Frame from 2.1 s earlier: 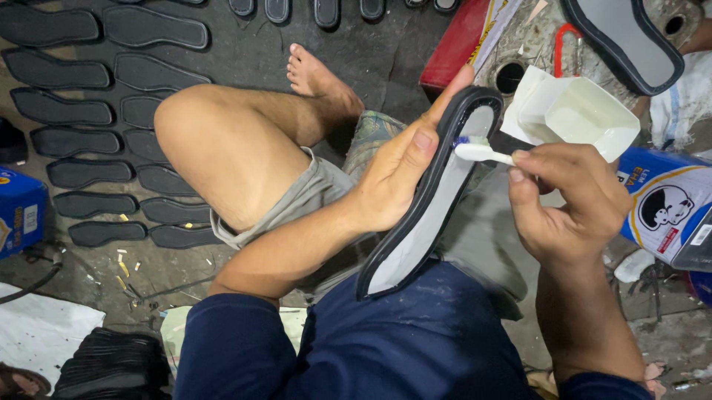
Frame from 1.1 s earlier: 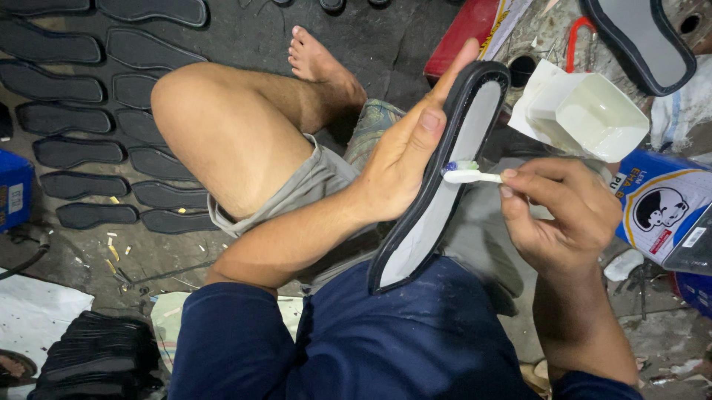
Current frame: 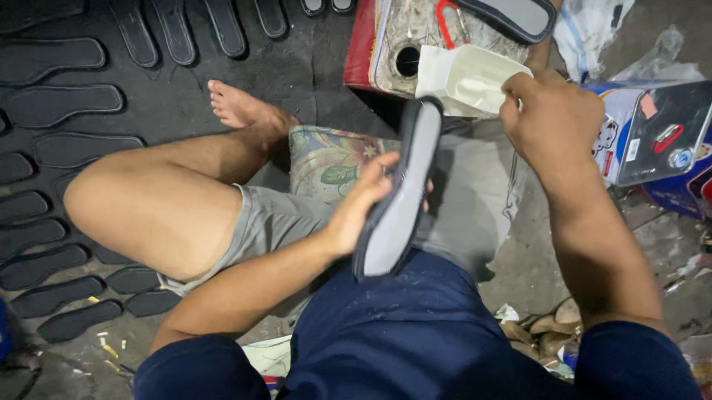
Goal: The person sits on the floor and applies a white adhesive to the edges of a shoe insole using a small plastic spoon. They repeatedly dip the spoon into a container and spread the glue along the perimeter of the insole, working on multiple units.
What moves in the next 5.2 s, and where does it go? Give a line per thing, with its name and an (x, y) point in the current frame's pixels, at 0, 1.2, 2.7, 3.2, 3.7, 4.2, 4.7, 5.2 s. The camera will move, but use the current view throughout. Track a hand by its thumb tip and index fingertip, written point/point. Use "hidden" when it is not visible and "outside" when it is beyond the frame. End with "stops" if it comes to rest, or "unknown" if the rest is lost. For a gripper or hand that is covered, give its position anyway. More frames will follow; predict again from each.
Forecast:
white toothbrush glue applicator: (495, 93) (419, 137) (392, 203) (397, 186) (396, 213) (568, 129) (586, 105) (489, 76)
gray insole with black rim: (403, 191) (380, 150) (357, 139) (361, 139) (358, 141) (415, 194) (434, 139) (360, 87)
left hand: (386, 178)/(410, 155) (350, 162)/(373, 117) (326, 152)/(335, 101) (333, 152)/(343, 104) (331, 146)/(343, 103) (373, 161)/(436, 164) (353, 211)/(323, 105) (353, 172)/(290, 104)
right hand: (508, 90)/(510, 85) (435, 143)/(438, 135) (407, 197)/(413, 190) (413, 184)/(415, 178) (417, 210)/(420, 203) (505, 178)/(498, 97) (533, 142)/(522, 82) (504, 87)/(501, 80)

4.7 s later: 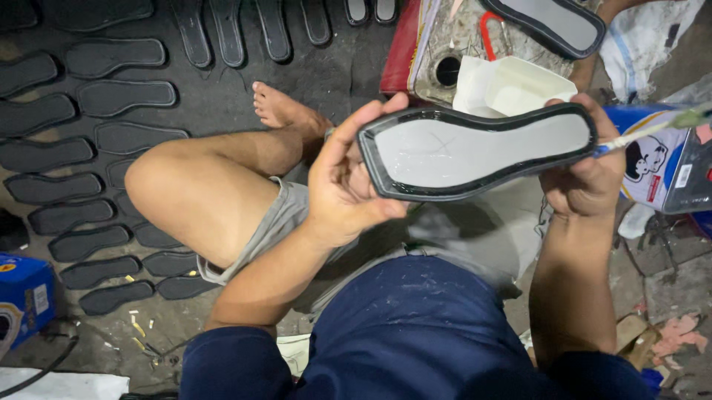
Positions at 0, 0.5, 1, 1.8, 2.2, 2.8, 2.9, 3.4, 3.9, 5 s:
white toothbrush glue applicator: (645, 131) (540, 93) (522, 158) (450, 172) (444, 187) (449, 185) (451, 185) (460, 180) (463, 185) (464, 210)
gray insole with black rim: (478, 151) (413, 93) (427, 104) (436, 112) (434, 115) (434, 140) (433, 152) (440, 161) (446, 167) (438, 190)
left hand: (392, 213)/(373, 107) (394, 175)/(344, 104) (402, 209)/(365, 152) (416, 214)/(392, 174) (416, 214)/(393, 170) (415, 224)/(396, 160) (415, 228)/(398, 155) (413, 232)/(408, 163) (418, 240)/(408, 165) (410, 246)/(406, 157)
right hand: (581, 164)/(576, 102) (555, 105)/(553, 98) (535, 175)/(533, 160) (466, 179)/(469, 171) (459, 187)/(463, 182) (466, 183)/(472, 177) (469, 182)/(474, 174) (486, 179)/(488, 170) (484, 183)/(490, 175) (483, 206)/(486, 200)

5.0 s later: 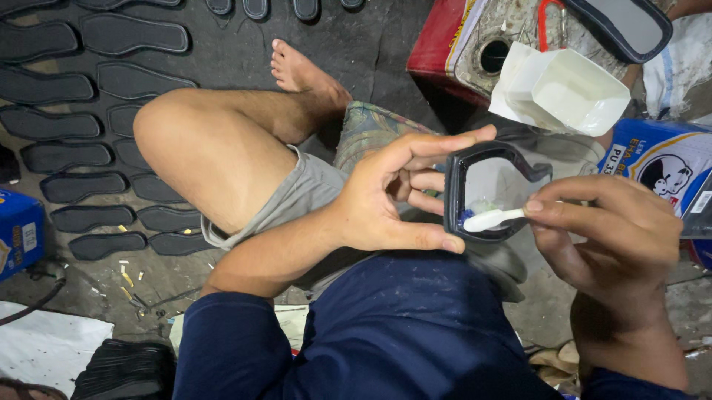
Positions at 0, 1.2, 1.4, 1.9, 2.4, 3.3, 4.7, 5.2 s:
white toothbrush glue applicator: (508, 214) (522, 222) (641, 238) (471, 179) (579, 105) outside hidden hidden
gray insole with black rim: (492, 191) (490, 205) (442, 166) (388, 135) (509, 42) outside hidden hidden
left hand: (448, 245)/(462, 151) (437, 238)/(462, 141) (372, 109)/(429, 71) (308, 90)/(372, 39) (358, 81)/(371, 26) (441, 12)/(431, 8) unknown
right hand: (530, 213)/(536, 208) (566, 228)/(555, 207) (619, 231)/(621, 206) (412, 230)/(459, 169) (528, 134)/(591, 81) outside (334, 57)/(324, 23) (441, 14)/outside

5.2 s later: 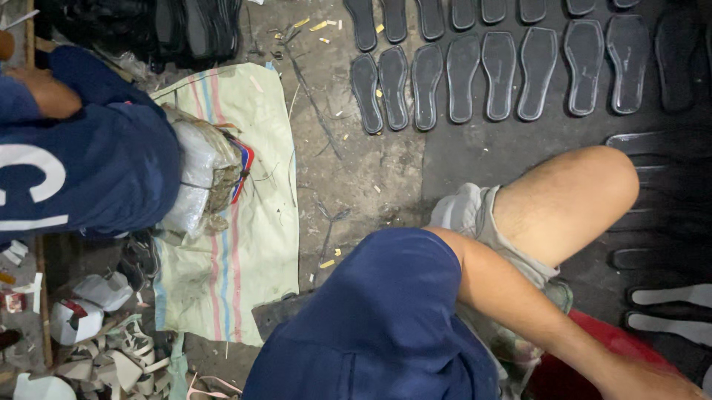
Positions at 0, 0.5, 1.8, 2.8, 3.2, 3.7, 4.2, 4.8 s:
right hand: (601, 313)/(622, 309) (636, 371)/(652, 375) outside outside outside outside outside outside

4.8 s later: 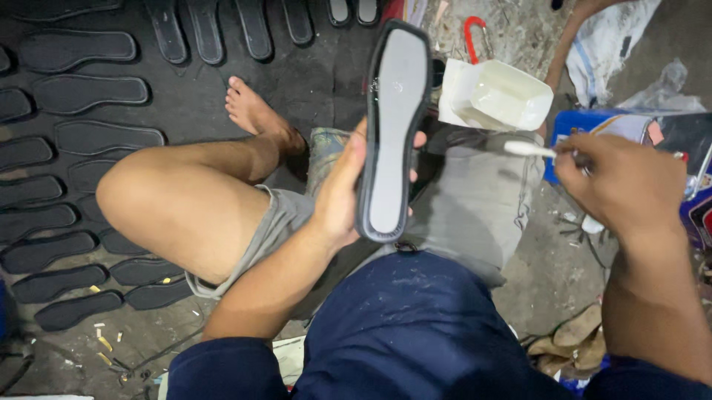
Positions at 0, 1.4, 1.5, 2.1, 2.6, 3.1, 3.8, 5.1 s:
white toothbrush glue applicator: (542, 151) (424, 188) (421, 192) (413, 220) (415, 226) (579, 172) (577, 117) (449, 163)
gray insole with black rim: (394, 133) (401, 133) (397, 135) (389, 142) (395, 148) (420, 159) (422, 159) (429, 185)
left hand: (352, 138)/(389, 110) (368, 159)/(396, 124) (365, 160)/(392, 122) (356, 153)/(383, 118) (363, 153)/(392, 123) (377, 152)/(432, 154) (353, 157)/(385, 129) (400, 223)/(386, 153)
right hand: (558, 151)/(563, 143) (439, 186)/(439, 178) (436, 192)/(436, 184) (425, 214)/(428, 209) (428, 217)/(427, 212) (501, 176)/(510, 144) (513, 136)/(508, 101) (469, 171)/(470, 158)

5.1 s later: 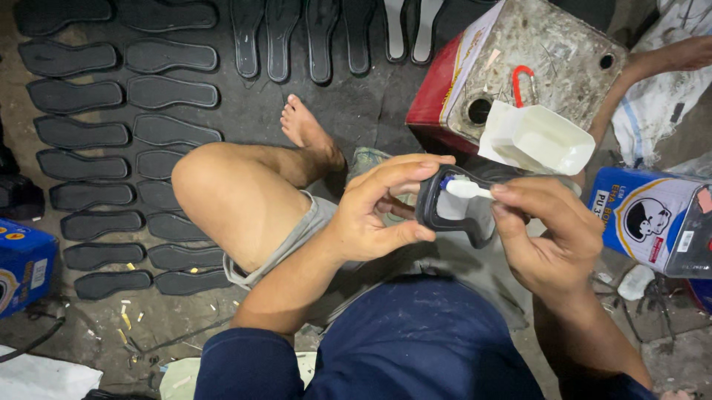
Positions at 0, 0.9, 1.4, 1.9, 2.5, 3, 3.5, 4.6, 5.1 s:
white toothbrush glue applicator: (482, 192) (470, 203) (447, 144) (429, 151) (427, 165) (429, 164) (435, 199) (514, 229) (549, 221)
gray insole with black rim: (462, 206) (453, 216) (390, 207) (390, 212) (390, 207) (392, 205) (393, 203) (355, 100) (365, 106)
left hand: (429, 237)/(428, 170) (414, 215)/(420, 146) (367, 128)/(403, 96) (366, 134)/(405, 105) (361, 130)/(399, 106) (363, 130)/(400, 106) (365, 130)/(403, 106) (412, 190)/(423, 128) (386, 210)/(414, 171)
right hand: (499, 202)/(502, 190) (490, 205)/(491, 191) (469, 154)/(467, 147) (454, 160)/(447, 148) (452, 171)/(444, 158) (453, 169)/(445, 160) (454, 199)/(451, 182) (442, 219)/(498, 160) (467, 220)/(481, 176)

